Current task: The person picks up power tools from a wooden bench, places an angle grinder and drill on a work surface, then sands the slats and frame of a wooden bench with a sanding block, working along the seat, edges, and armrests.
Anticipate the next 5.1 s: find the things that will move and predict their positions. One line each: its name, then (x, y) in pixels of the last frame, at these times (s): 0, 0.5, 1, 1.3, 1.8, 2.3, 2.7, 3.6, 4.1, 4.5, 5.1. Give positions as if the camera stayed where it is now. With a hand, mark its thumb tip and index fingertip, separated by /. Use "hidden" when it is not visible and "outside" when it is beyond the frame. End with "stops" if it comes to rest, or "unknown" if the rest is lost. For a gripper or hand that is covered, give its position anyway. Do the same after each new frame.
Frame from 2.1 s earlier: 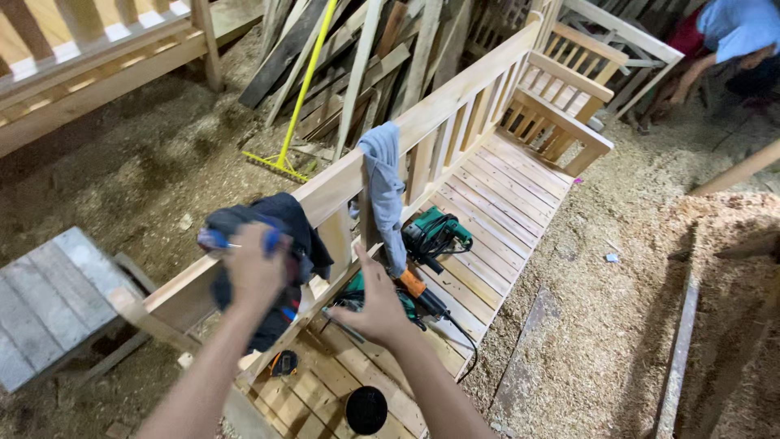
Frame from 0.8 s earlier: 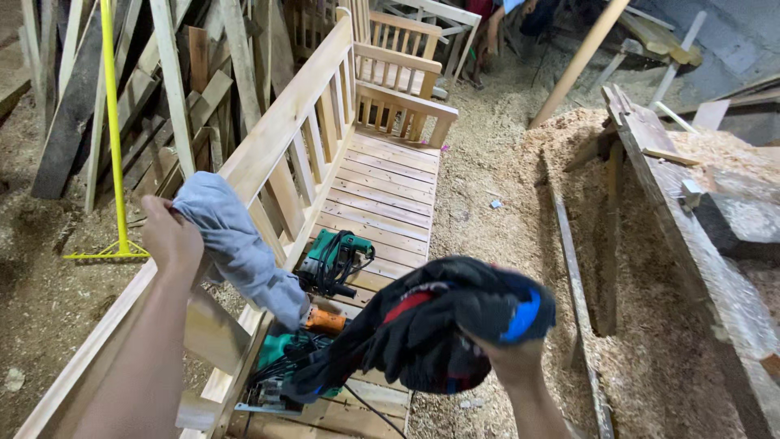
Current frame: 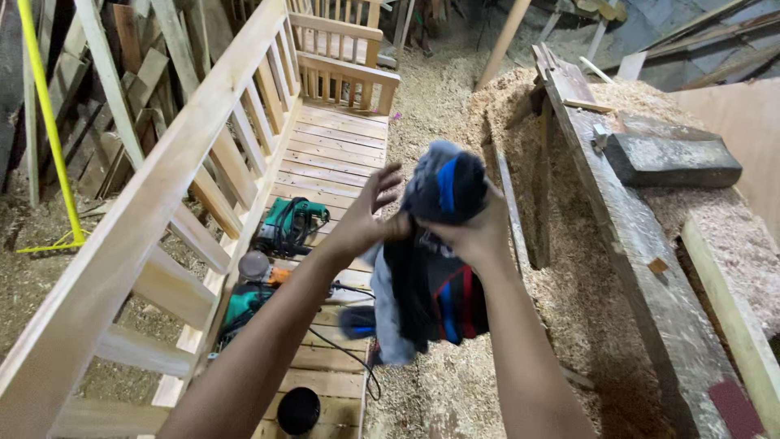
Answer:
dark garment with blue and red stripes: (441, 262) (421, 208) (285, 237) (121, 296) outside outside outside outside outside outside hidden
light blue cloth: (390, 299) (354, 217) (203, 248) outside outside outside outside outside hidden hidden hidden
black and orange tape measure: (176, 428) (176, 428) (176, 428) (176, 428) (176, 428) (176, 428) (176, 428) hidden hidden (236, 397) (290, 396)
left hand: (411, 220)/(399, 164) (413, 317)/(340, 218) (239, 361)/(204, 323) outside outside outside outside (201, 350)/(205, 313) (217, 390)/(200, 390) (244, 397)/(225, 392) (283, 403)/(281, 383)
right hand: (421, 219)/(446, 182) (453, 188)/(470, 167) (347, 245)/(320, 227) (109, 309)/(87, 286) outside outside outside (251, 327)/(249, 298) (272, 354)/(268, 330) (306, 360)/(307, 337) (307, 437)/(298, 379)

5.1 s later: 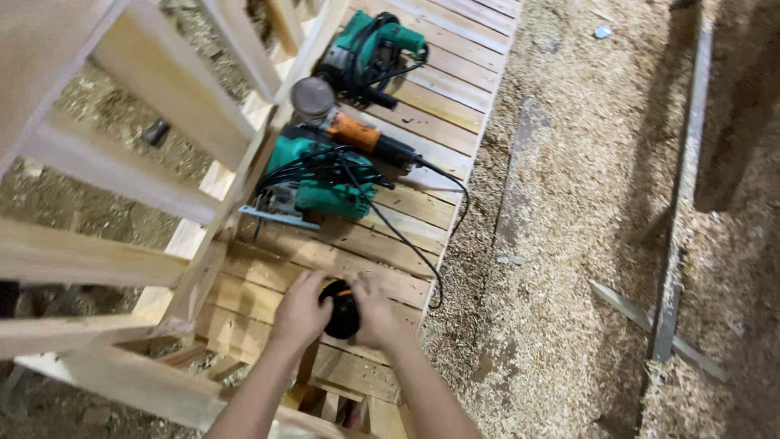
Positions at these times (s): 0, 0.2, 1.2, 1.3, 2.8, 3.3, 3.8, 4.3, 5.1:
round metal can with dark interior: (340, 311) (338, 313) outside outside outside stops
green jigsaw: (313, 180) (313, 180) (313, 180) (313, 180) (313, 180) (313, 180) (313, 180) (286, 192) (323, 173)
left hand: (328, 299)/(329, 274) (315, 304)/(325, 277) outside outside (747, 240)/(736, 194) (448, 176)/(429, 148) (322, 232)/(308, 236) (320, 190)/(307, 219) (354, 195)/(349, 204)
right hand: (350, 345)/(349, 274) (344, 349)/(347, 274) outside outside outside (501, 128)/(513, 63) (361, 177)/(359, 137) (325, 190)/(342, 176) (359, 171)/(364, 180)

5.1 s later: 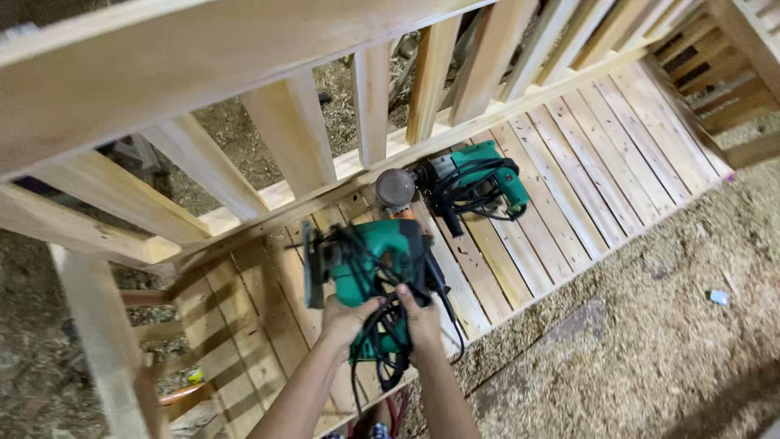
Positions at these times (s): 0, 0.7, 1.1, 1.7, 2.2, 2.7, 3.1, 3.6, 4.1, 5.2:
green jigsaw: (368, 268) (639, 364) outside hidden hidden outside outside outside outside outside
left hand: (380, 300)/(372, 300) (616, 389)/(559, 366) outside unknown
right hand: (399, 286)/(401, 290) outside/(654, 411) outside unknown

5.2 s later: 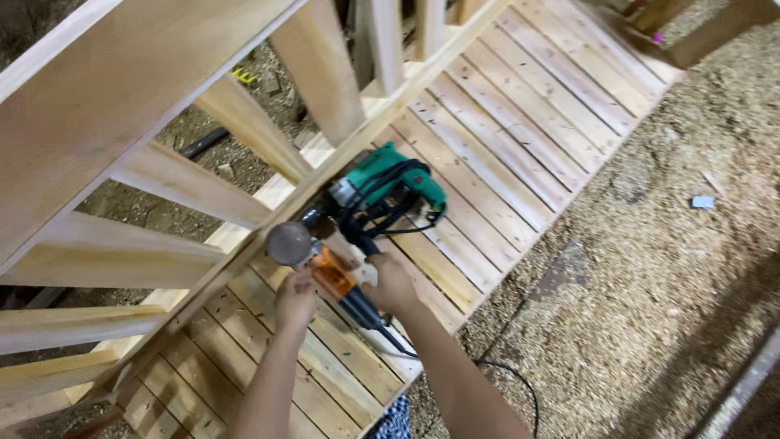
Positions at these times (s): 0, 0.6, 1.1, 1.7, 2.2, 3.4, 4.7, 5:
orange angle grinder: (330, 274) (328, 266) (415, 301) outside outside outside hidden hidden
left hand: (313, 281)/(311, 275) (324, 305)/(315, 293) (405, 304)/(407, 307) outside outside outside (384, 244)/(368, 226) (355, 256)/(343, 244)
right hand: (366, 285)/(367, 262) (341, 306)/(355, 267) (409, 336)/(417, 312) outside outside outside (426, 220)/(450, 179) (421, 204)/(436, 179)

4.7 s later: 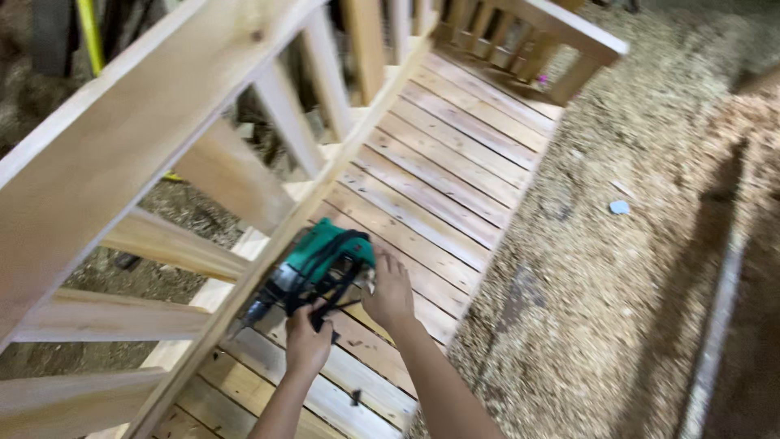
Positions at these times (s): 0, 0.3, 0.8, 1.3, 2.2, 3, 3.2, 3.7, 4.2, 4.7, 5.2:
green electric drill: (317, 266) (320, 269) (339, 331) (326, 341) outside outside outside outside outside outside outside
left hand: (332, 320)/(313, 304) (304, 339)/(292, 327) (335, 326)/(341, 337) (334, 330)/(322, 351) outside outside outside outside outside outside outside
right hand: (365, 289)/(378, 246) (363, 268)/(373, 241) (387, 355)/(396, 326) (333, 327)/(355, 333) outside outside outside outside outside outside outside

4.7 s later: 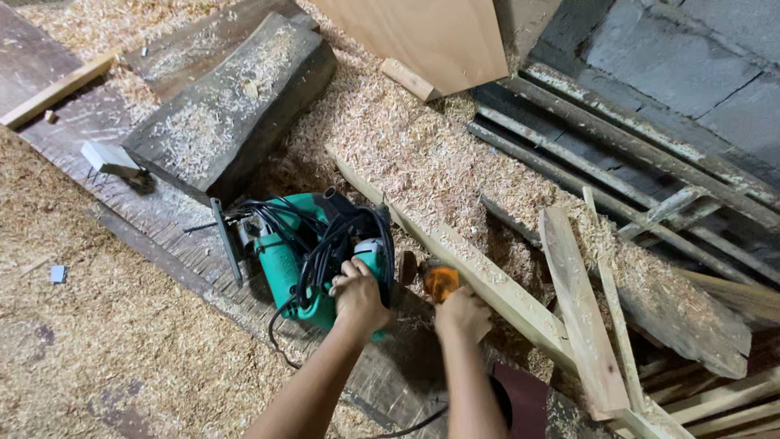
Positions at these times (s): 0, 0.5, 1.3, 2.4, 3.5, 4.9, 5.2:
orange angle grinder: (441, 284) (439, 285) (451, 284) (427, 254) stops
green electric drill: (360, 262) (364, 267) (378, 278) (353, 252) stops
dark red sandpaper piece: (524, 398) (524, 398) (524, 398) (524, 398) (524, 398) (524, 398) (501, 364)
left hand: (390, 315)/(349, 260) (397, 307)/(355, 264) (388, 332)/(366, 276) (132, 306)/(48, 285) outside (439, 414)/(417, 376) (438, 410)/(426, 393)
right hand: (439, 312)/(470, 300) (430, 325)/(454, 283) (422, 322)/(456, 307) (120, 312)/(90, 253) outside (469, 357)/(473, 321) (452, 374)/(454, 337)

